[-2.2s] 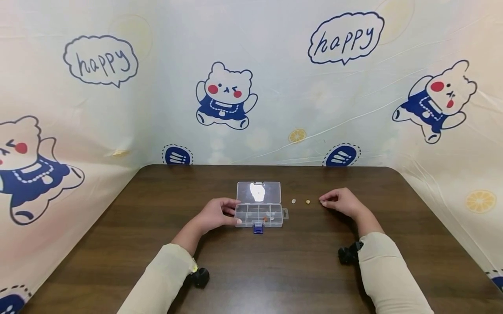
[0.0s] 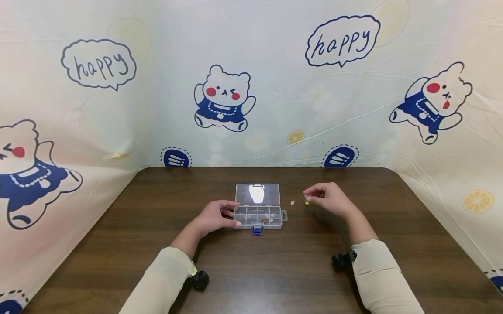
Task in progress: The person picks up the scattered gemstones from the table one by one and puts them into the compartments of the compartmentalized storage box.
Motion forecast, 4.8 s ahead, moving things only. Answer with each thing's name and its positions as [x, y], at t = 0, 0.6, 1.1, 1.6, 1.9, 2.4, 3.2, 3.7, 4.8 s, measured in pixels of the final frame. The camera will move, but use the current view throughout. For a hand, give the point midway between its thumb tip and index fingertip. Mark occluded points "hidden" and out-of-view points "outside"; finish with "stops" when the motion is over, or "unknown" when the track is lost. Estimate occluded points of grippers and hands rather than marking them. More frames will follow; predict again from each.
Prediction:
pale pink gemstone: [305, 194] [300, 195] [293, 195] [285, 195] [280, 195] [273, 198] [260, 207] [253, 212] [250, 214]
right hand: [299, 198] [293, 198] [286, 198] [277, 197] [273, 198] [266, 201] [252, 209] [245, 214] [244, 217]

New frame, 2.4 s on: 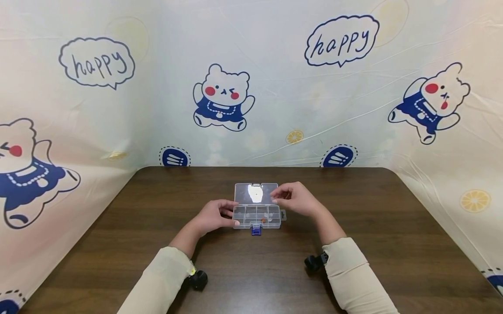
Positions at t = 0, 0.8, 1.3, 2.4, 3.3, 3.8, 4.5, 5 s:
pale pink gemstone: [272, 197] [259, 206] [252, 211] [249, 214] [246, 219] stops
right hand: [265, 200] [251, 208] [244, 214] [243, 216] [250, 211] [257, 208] [268, 207] [275, 204]

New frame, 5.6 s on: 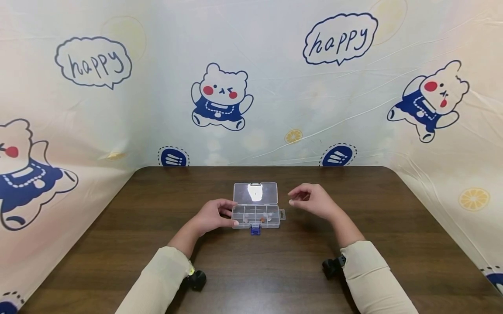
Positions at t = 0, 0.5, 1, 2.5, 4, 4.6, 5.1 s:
yellow gemstone: [305, 202] [305, 202] [305, 202] [304, 201] [297, 199] [291, 198] [284, 199]
right hand: [283, 200] [291, 198] [297, 197] [297, 204] [291, 201] [285, 201] [277, 201]

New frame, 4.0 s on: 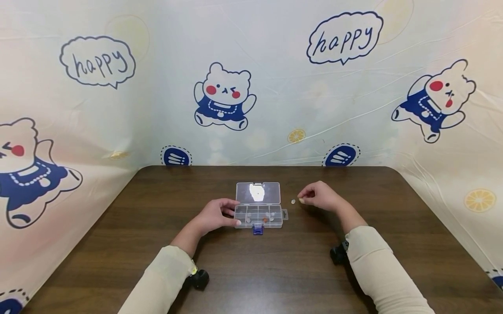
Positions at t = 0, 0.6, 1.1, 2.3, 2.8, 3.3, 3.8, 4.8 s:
yellow gemstone: [300, 199] [294, 198] [287, 199] [264, 204] [256, 204] [250, 204] [244, 205] [239, 211]
right hand: [293, 201] [287, 201] [280, 201] [257, 207] [249, 207] [242, 206] stops

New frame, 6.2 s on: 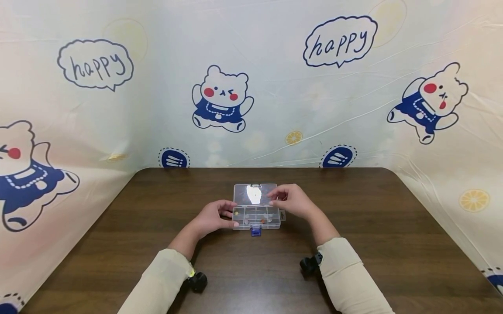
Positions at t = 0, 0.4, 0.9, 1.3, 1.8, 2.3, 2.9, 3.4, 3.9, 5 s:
white gemstone: [291, 203] [291, 203] [291, 203] [291, 203] [291, 203] [291, 203] [290, 202] [290, 201] [287, 199] [279, 198]
right hand: [262, 201] [268, 200] [276, 198] [282, 198] [284, 199] [283, 202] [283, 204] [283, 203] [281, 202] [271, 199]

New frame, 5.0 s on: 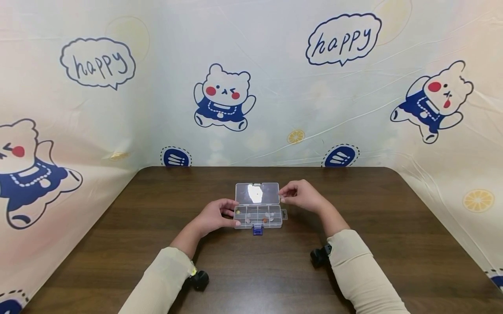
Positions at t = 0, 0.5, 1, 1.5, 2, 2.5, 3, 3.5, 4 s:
white gemstone: [281, 197] [274, 197] [267, 199] [259, 201] [251, 207] [244, 212] [242, 214] [242, 215] [243, 220]
right hand: [273, 199] [267, 199] [260, 201] [252, 204] [244, 208] [237, 214] [234, 217] [235, 217] [239, 215]

